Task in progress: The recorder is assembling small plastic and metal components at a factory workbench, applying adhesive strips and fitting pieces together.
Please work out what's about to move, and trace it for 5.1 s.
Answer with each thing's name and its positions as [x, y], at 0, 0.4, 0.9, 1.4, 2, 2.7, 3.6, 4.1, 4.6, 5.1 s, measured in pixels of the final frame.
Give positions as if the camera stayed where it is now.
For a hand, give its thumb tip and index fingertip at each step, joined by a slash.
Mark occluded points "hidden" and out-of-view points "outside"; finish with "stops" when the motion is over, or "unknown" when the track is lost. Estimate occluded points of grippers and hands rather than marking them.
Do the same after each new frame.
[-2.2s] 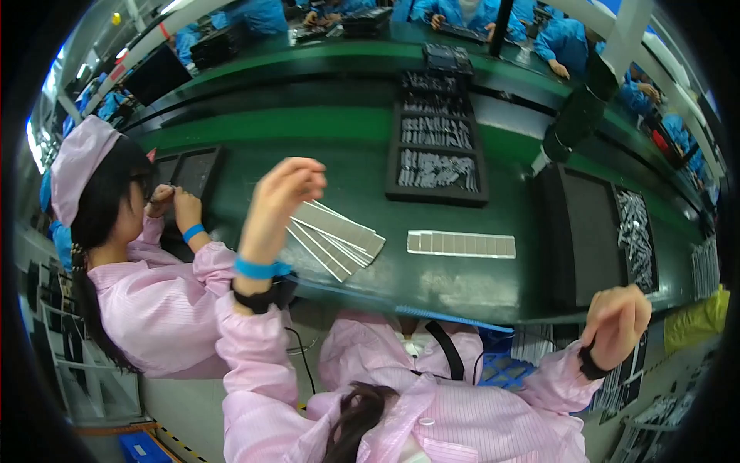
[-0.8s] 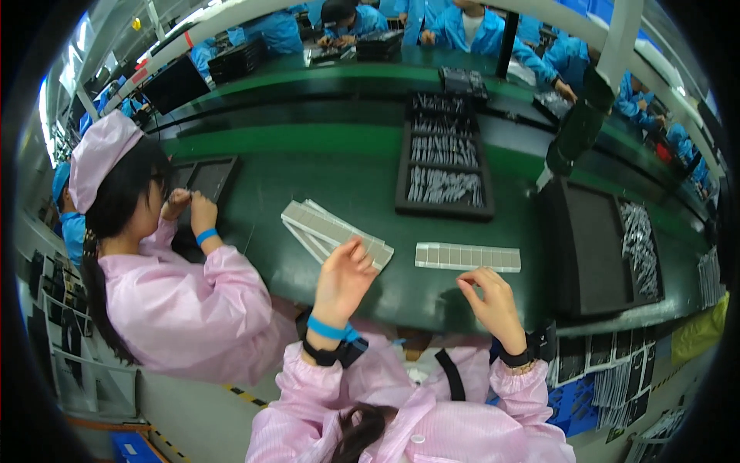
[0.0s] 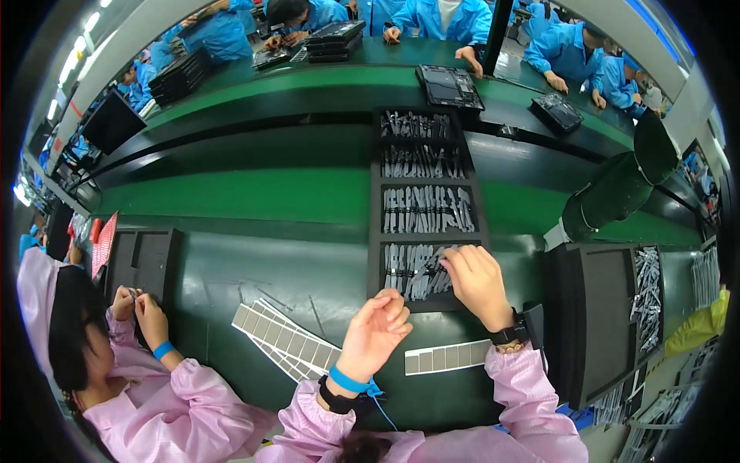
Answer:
slim gray plastic part with thin wire: hidden [462, 287] [442, 337] [460, 343] [446, 338] [455, 343] [456, 341] [400, 309] [388, 297] [377, 292]
left hand: [387, 299]/[387, 304] [417, 321]/[424, 305] [420, 344]/[419, 331] [445, 369]/[447, 361] [442, 356]/[439, 353] [448, 362]/[442, 361] [443, 363]/[439, 364] [399, 311]/[406, 314] [379, 297]/[389, 298] [367, 291]/[375, 294]
right hand: [448, 265]/[448, 251] [484, 292]/[480, 280] [475, 336]/[469, 325] [471, 331]/[464, 309] [469, 351]/[467, 330] [458, 354]/[458, 348] [457, 353]/[458, 350] [486, 314]/[476, 288] [472, 315]/[459, 291] [458, 312]/[448, 285]

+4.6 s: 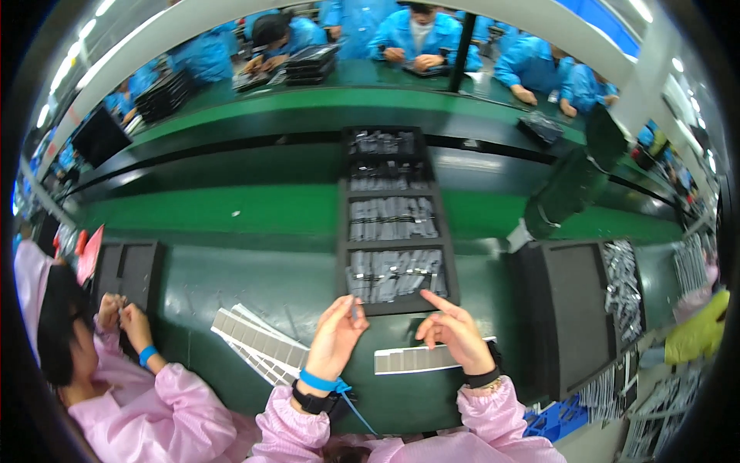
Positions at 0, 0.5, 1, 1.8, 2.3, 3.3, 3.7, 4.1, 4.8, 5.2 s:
slim gray plastic part with thin wire: [353, 301] [343, 297] [352, 297] [369, 295] [369, 307] [416, 334] [416, 335] [404, 337] [372, 305] [376, 302]
left hand: [344, 301]/[353, 302] [333, 297]/[341, 299] [331, 298]/[339, 299] [366, 296]/[378, 300] [366, 308]/[371, 309] [407, 353]/[400, 356] [408, 356]/[401, 358] [400, 350]/[395, 352] [366, 313]/[377, 315] [368, 313]/[377, 318]
right hand: [435, 314]/[422, 294] [422, 314]/[411, 290] [422, 313]/[410, 293] [439, 305]/[432, 285] [436, 310]/[426, 291] [418, 347]/[416, 345] [417, 347]/[417, 346] [408, 346]/[410, 344] [408, 365]/[407, 358] [394, 376]/[392, 355]

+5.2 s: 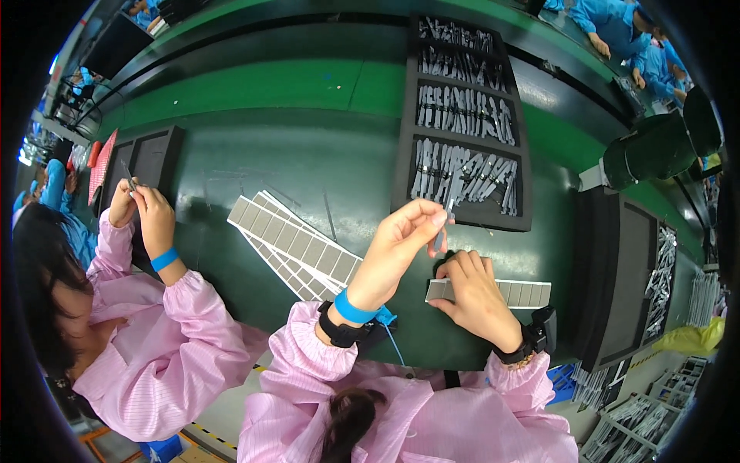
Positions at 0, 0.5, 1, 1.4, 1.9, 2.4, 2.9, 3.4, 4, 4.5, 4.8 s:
slim gray plastic part with thin wire: [453, 203] [479, 267] [495, 282] [497, 295] [496, 289] [501, 286] [503, 292] [476, 258] [491, 285] [483, 279] [487, 277]
white backing strip of gray adhesive patches: [491, 293] [520, 267] [522, 254] [525, 260] [517, 267] [516, 274] [522, 280] [505, 277] [499, 255] stops
left hand: [442, 215]/[448, 223] [471, 271]/[474, 271] [476, 291]/[482, 277] [478, 296]/[483, 281] [477, 293]/[484, 278] [481, 292]/[487, 278] [482, 297]/[488, 284] [464, 272]/[464, 261] [471, 294]/[478, 280] [469, 290]/[475, 275] [473, 295]/[477, 283]
right hand: [441, 298]/[445, 273] [495, 278]/[493, 261] [502, 277]/[513, 264] [505, 281]/[516, 268] [506, 274]/[513, 266] [507, 278]/[513, 267] [510, 288]/[517, 275] [523, 264]/[533, 255] [503, 281]/[507, 266] [491, 285]/[506, 267] [499, 272]/[508, 261]

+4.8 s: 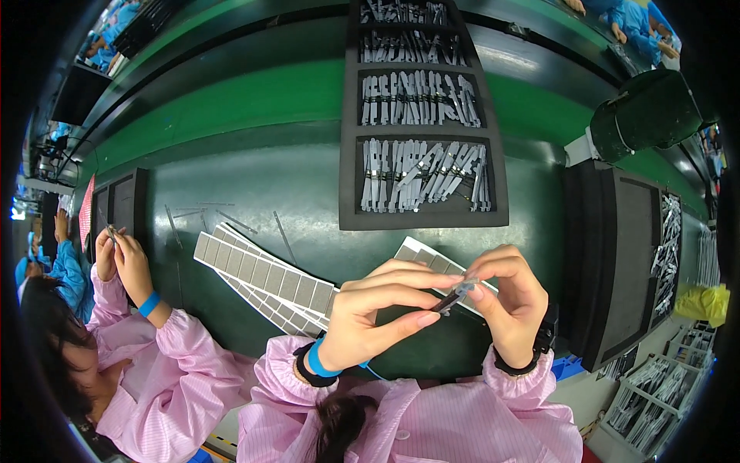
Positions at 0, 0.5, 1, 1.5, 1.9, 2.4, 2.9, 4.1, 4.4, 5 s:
slim gray plastic part with thin wire: [450, 299] [450, 278] [451, 269] [421, 254] [454, 293] [443, 290] [440, 281] [423, 275] [420, 267] [428, 271]
small gray adhesive patch: hidden [492, 261] [472, 287] [491, 284] [480, 279] [466, 273] [462, 262] [451, 288] [450, 287] [443, 286]
left hand: [433, 321]/[437, 308] [433, 300]/[441, 292] [431, 296]/[439, 285] [424, 277]/[438, 268] [443, 310]/[453, 295] [436, 311]/[446, 299] [434, 303]/[445, 291] [429, 292]/[430, 276] [423, 283]/[438, 266] [425, 285]/[432, 265]
right hand: [465, 290]/[475, 276] [494, 270]/[502, 260] [467, 293]/[475, 278] [501, 277]/[498, 273] [471, 272]/[471, 277] [478, 266]/[476, 258] [468, 278]/[467, 268] [456, 303]/[460, 295] [455, 297]/[459, 291] [450, 296]/[452, 291]

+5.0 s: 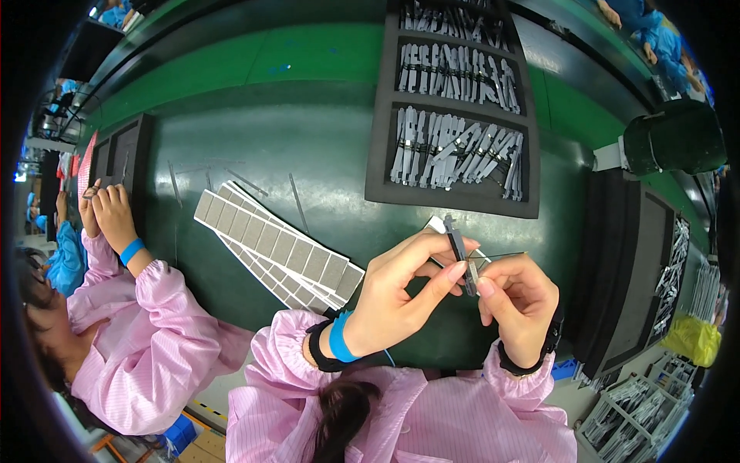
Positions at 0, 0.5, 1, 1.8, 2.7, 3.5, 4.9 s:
slim gray plastic part with thin wire: [460, 255] [467, 266] [447, 251] [455, 268] [460, 288] [463, 287] [456, 273]
small gray adhesive patch: [473, 272] [478, 279] [501, 269] [475, 256] [496, 272] [494, 250] [497, 250]
left hand: [456, 269]/[464, 249] [461, 278]/[471, 258] [448, 257]/[455, 256] [453, 277]/[473, 272] [462, 292]/[475, 291] [462, 303]/[478, 293] [454, 277]/[479, 279]
right hand: [479, 284]/[482, 279] [480, 289]/[485, 280] [514, 281]/[501, 276] [485, 271]/[489, 249] [484, 285]/[500, 255] [491, 260]/[509, 251] [498, 259]/[514, 248]

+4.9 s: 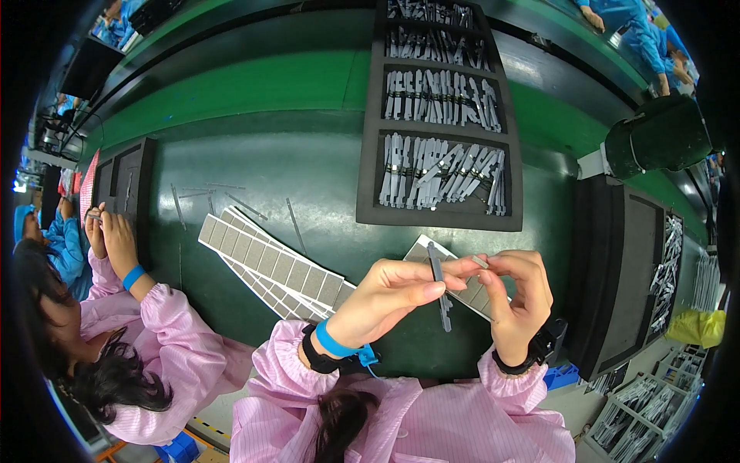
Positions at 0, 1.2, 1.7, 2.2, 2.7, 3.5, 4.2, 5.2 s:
slim gray plastic part with thin wire: [439, 286] [445, 277] [444, 277] [441, 286] [438, 284] [435, 294] [441, 302] [432, 293]
small gray adhesive patch: [480, 263] [511, 302] [467, 282] [465, 292] [461, 292] [458, 297] [463, 300] [453, 294]
left hand: [438, 289]/[462, 291] [441, 278]/[446, 261] [437, 280]/[448, 272] [439, 296]/[437, 282] [441, 296]/[444, 272] [443, 307]/[444, 282] [447, 313]/[447, 288] [443, 305]/[439, 281]
right hand: [481, 271]/[496, 260] [505, 302]/[523, 303] [469, 293]/[483, 288] [467, 301]/[481, 296] [465, 300]/[476, 293] [466, 304]/[477, 297] [466, 307]/[477, 301] [463, 301]/[470, 295]

